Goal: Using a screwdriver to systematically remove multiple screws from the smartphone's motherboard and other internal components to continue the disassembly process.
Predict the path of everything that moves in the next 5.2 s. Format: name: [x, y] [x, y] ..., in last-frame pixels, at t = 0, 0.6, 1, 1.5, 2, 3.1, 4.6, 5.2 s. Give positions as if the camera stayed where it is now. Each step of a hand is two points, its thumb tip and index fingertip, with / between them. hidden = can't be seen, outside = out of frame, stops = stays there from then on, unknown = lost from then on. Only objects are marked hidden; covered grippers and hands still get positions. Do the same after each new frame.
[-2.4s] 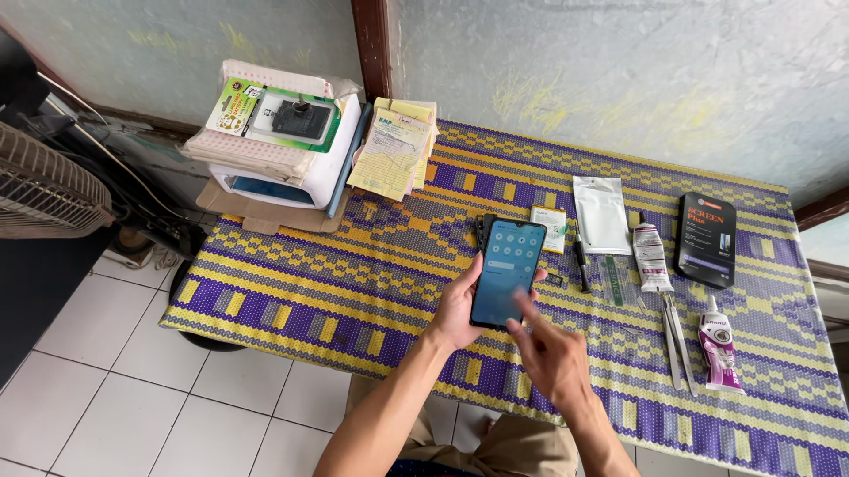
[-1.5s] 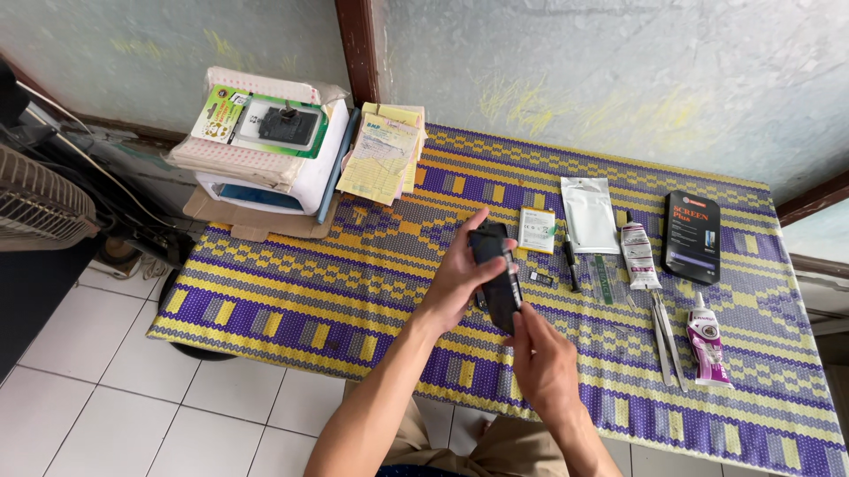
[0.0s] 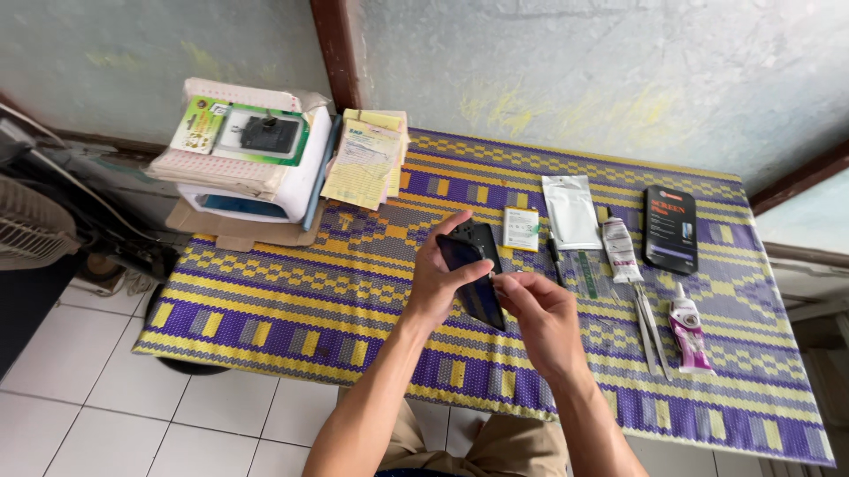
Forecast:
smartphone: [471, 281] [484, 265] [473, 266] [478, 264] [468, 288] [474, 296] [466, 295] [462, 299]
left hand: [491, 275]/[466, 219] [464, 252]/[447, 225] [493, 280]/[453, 230] [502, 281]/[444, 222] [483, 279]/[465, 216] [453, 260]/[487, 274] [452, 260]/[463, 272] [447, 261]/[483, 283]
right hand: [508, 289]/[499, 288] [503, 305]/[492, 293] [478, 321]/[482, 291] [495, 318]/[499, 293] [508, 303]/[498, 295] [494, 290]/[496, 279] [490, 287]/[494, 282] [482, 299]/[503, 272]

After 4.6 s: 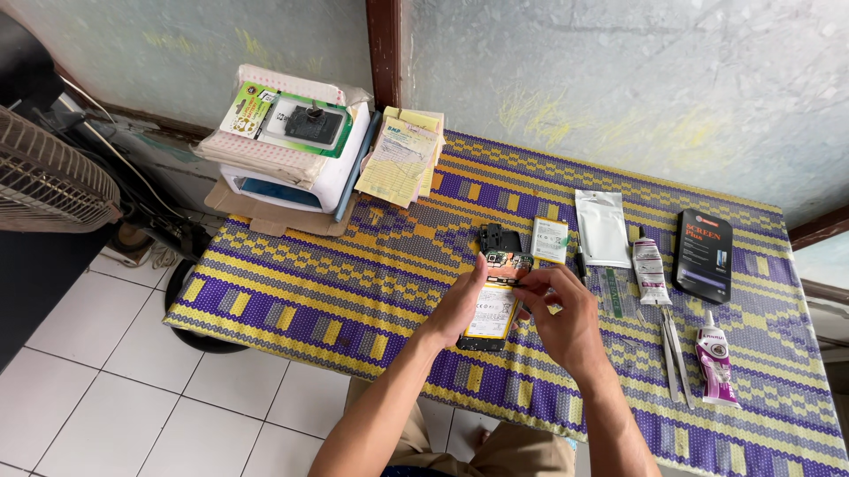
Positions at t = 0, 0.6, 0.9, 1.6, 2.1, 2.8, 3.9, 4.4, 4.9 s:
smartphone: [492, 301] [488, 304] [468, 302] [466, 303] [486, 312] [450, 310] [492, 303] [506, 317] [508, 322]
small black motherboard cover: [490, 238] [490, 238] [490, 238] [490, 238] [490, 238] [490, 238] [531, 253] [513, 277] [515, 282]
left hand: [481, 264]/[489, 277] [478, 264]/[510, 290] [435, 260]/[498, 281] [437, 263]/[492, 278] [475, 268]/[522, 285] [427, 270]/[476, 296] [468, 266]/[513, 283] [479, 270]/[534, 278] [488, 281]/[530, 286]
right hand: [519, 295]/[524, 290] [509, 306]/[531, 281] [518, 306]/[532, 290] [554, 304]/[554, 305] [505, 314]/[509, 306] [506, 263]/[505, 252] [530, 278]/[534, 278] [534, 296]/[521, 289] [530, 301]/[516, 293]

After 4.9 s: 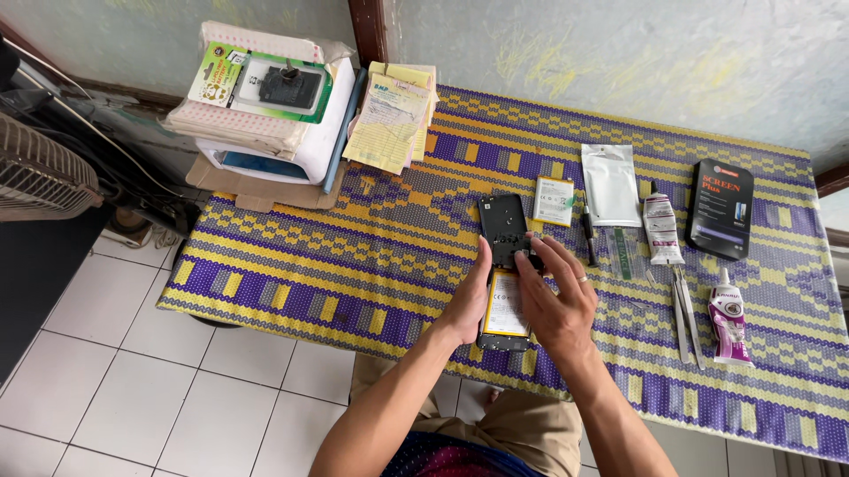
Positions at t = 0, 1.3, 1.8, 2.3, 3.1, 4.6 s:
smartphone: [507, 294] [502, 296] [502, 293] [503, 296] [489, 306] [448, 285]
small black motherboard cover: [513, 253] [515, 259] [513, 263] [519, 262] [495, 266] [446, 247]
black screwdriver: [589, 235] [589, 235] [589, 235] [589, 235] [589, 235] [545, 286]
left hand: [484, 252]/[530, 255] [492, 261]/[510, 252] [494, 264]/[530, 246] [511, 274]/[530, 243] [514, 291]/[525, 258] [453, 261]/[454, 235]
right hand: [529, 272]/[514, 265] [537, 264]/[541, 253] [531, 263]/[542, 251] [543, 267]/[544, 253] [520, 271]/[495, 242] [535, 284]/[537, 278]

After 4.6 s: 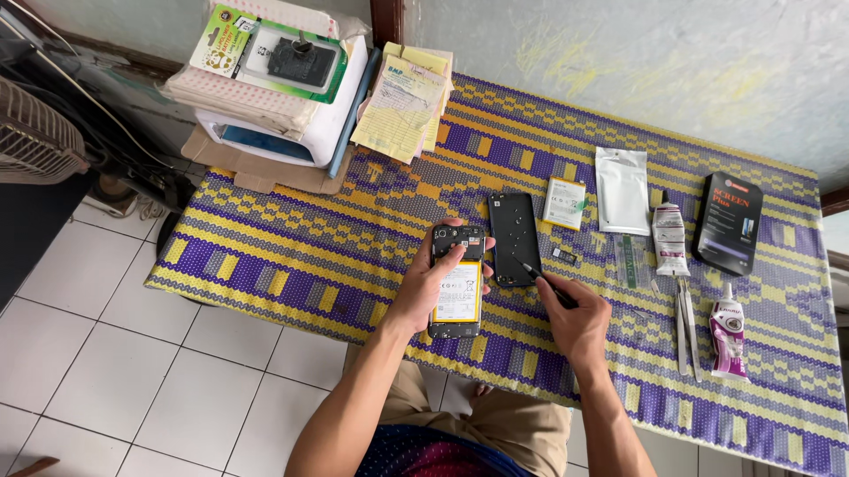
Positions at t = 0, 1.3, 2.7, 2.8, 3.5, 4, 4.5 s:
smartphone: [456, 282] [484, 303] [479, 301] [479, 301] [479, 304] [465, 315] [465, 320]
small black motherboard cover: [458, 242] [491, 262] [489, 263] [489, 263] [489, 268] [476, 276] [477, 281]
black screwdriver: [554, 289] [564, 294] [564, 293] [564, 293] [565, 293] [541, 282] [527, 279]
left hand: [464, 257]/[466, 230] [497, 287]/[504, 248] [497, 284]/[503, 255] [498, 284]/[504, 255] [502, 289]/[511, 261] [483, 299]/[496, 265] [482, 303]/[497, 274]
right hand: [543, 287]/[545, 280] [557, 303]/[563, 290] [549, 301]/[552, 290] [549, 302]/[552, 290] [551, 305]/[552, 290] [537, 285]/[530, 276] [531, 276]/[525, 263]

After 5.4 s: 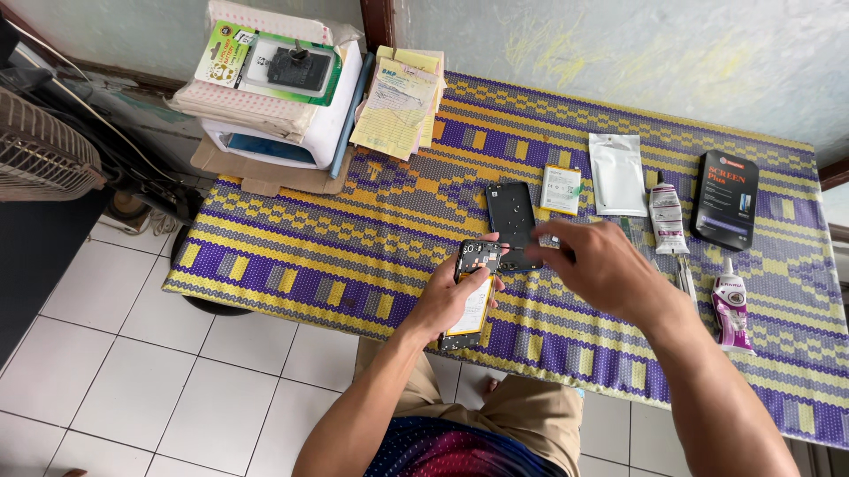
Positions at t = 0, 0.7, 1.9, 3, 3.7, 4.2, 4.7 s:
smartphone: [468, 295] [471, 277] [464, 286] [492, 294] [495, 292] [494, 283] [493, 277]
small black motherboard cover: [479, 257] [477, 243] [464, 245] [497, 251] [507, 250] [506, 244] [503, 239]
black screwdriver: [541, 252] [553, 244] [554, 265] [534, 299] [523, 277] [544, 275] [545, 267]
left hand: [486, 276]/[501, 242] [487, 265]/[495, 226] [476, 267]/[475, 227] [507, 274]/[510, 239] [528, 296]/[523, 239] [514, 265]/[526, 233] [510, 260]/[525, 227]
right hand: [540, 257]/[534, 253] [539, 255]/[533, 245] [546, 271]/[545, 260] [525, 305]/[521, 294] [534, 295]/[536, 301] [534, 307]/[525, 258] [541, 281]/[531, 269]

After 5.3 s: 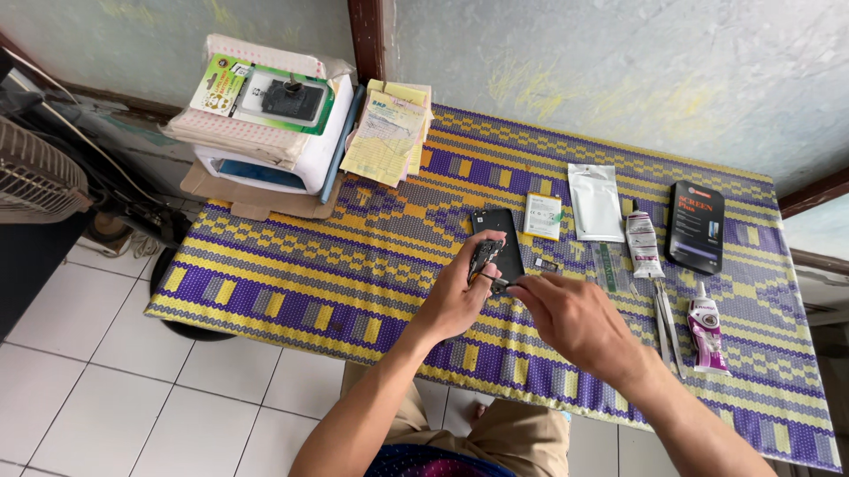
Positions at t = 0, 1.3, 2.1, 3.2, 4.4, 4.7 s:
smartphone: [475, 281] [427, 283] [463, 311] [479, 317] [476, 310] [475, 304]
small black motherboard cover: [484, 254] [419, 243] [465, 271] [484, 275] stops
black screwdriver: [509, 285] [540, 275] [513, 297] [521, 306] [533, 307] [534, 296]
left hand: [488, 276]/[499, 244] [433, 257]/[432, 230] [485, 304]/[478, 256] [487, 285]/[496, 266] [495, 290]/[501, 266] [505, 302]/[505, 260]
right hand: [524, 302]/[517, 304] [534, 282]/[534, 275] [518, 310]/[511, 299] [517, 310]/[509, 303] [521, 309]/[515, 305] [524, 312]/[517, 295]

